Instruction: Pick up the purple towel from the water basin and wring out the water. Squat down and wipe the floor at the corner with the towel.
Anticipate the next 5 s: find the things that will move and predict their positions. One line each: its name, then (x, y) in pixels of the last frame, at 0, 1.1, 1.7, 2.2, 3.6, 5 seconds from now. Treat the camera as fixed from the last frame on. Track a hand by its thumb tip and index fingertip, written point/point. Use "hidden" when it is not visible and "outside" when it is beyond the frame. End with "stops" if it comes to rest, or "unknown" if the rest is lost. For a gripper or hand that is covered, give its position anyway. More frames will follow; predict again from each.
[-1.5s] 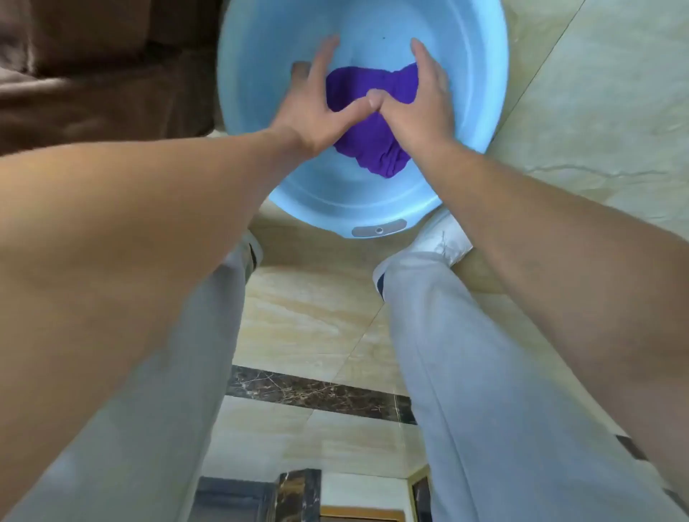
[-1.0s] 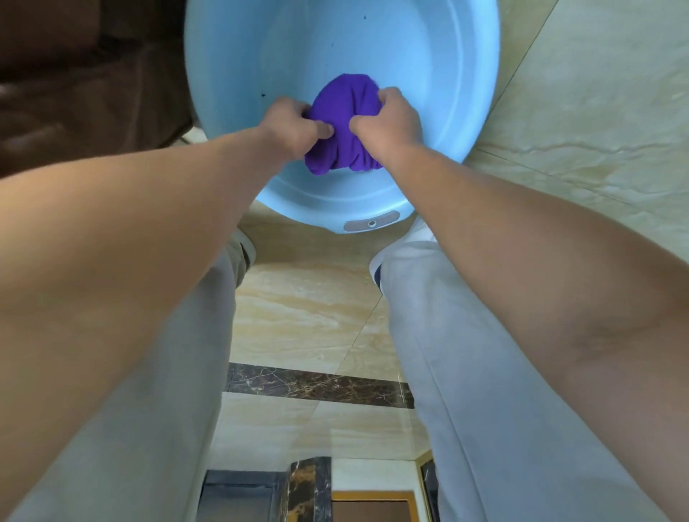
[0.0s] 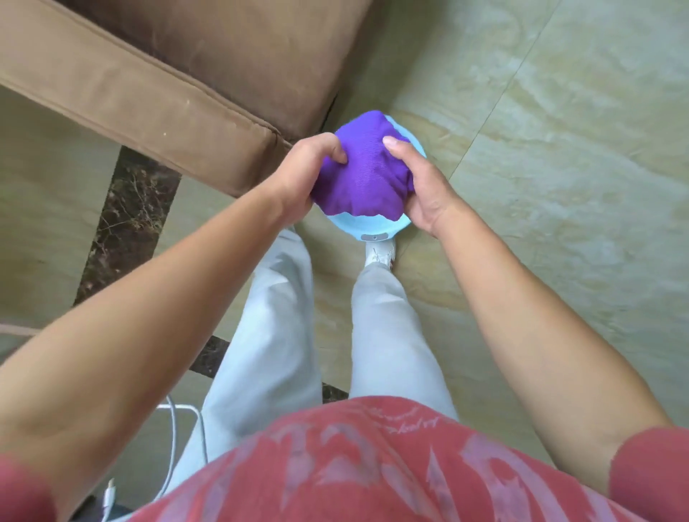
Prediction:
purple towel: (364, 167) outside outside outside outside outside
left hand: (346, 166)/(349, 157) outside outside outside (42, 171)/(20, 163) (49, 228)/(28, 223)
right hand: (381, 146)/(367, 150) outside outside outside (18, 129)/outside (10, 192)/outside

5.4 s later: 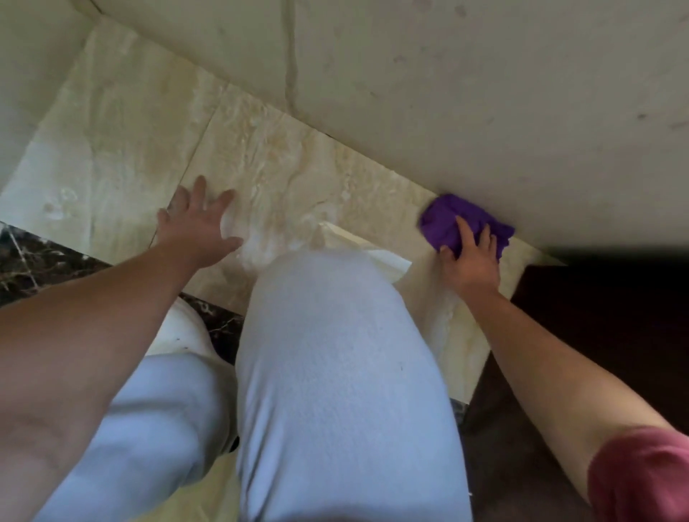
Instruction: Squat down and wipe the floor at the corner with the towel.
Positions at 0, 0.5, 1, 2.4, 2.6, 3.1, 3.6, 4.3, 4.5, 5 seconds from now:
purple towel: (463, 225) (325, 172) (225, 118) (37, 166) (33, 166) outside (29, 167) outside outside outside
left hand: (241, 239)/(227, 190) (205, 229)/(203, 189) (124, 260)/(85, 217) (87, 248)/(58, 220) (44, 303)/outside outside outside outside outside outside
right hand: (446, 249)/(464, 220) (310, 195)/(315, 158) (213, 144)/(208, 100) (64, 206)/(15, 165) (51, 209)/(12, 165) (26, 242)/outside (48, 248)/(19, 196) outside outside outside

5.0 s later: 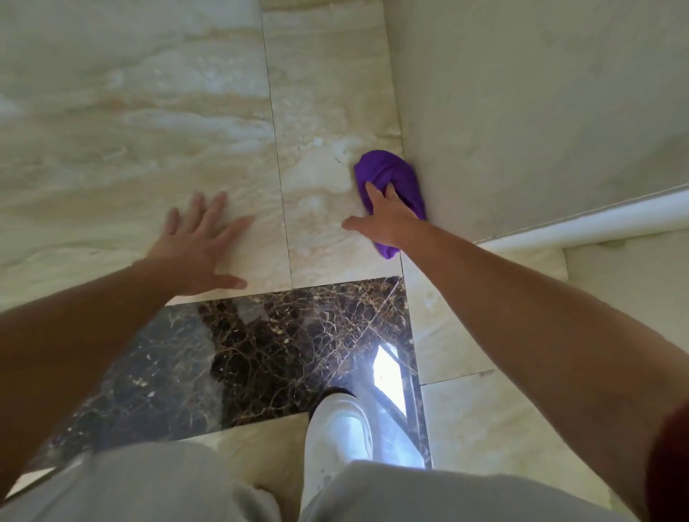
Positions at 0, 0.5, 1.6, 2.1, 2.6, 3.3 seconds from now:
purple towel: (389, 198) (388, 153) (367, 63) (360, 7) (360, 1) outside
left hand: (249, 284)/(246, 208) (227, 177)/(224, 105) (248, 99)/(230, 19) stops
right hand: (343, 220)/(369, 181) (356, 166)/(368, 139) (349, 74)/(350, 41) (340, 21)/outside (338, 4)/outside outside

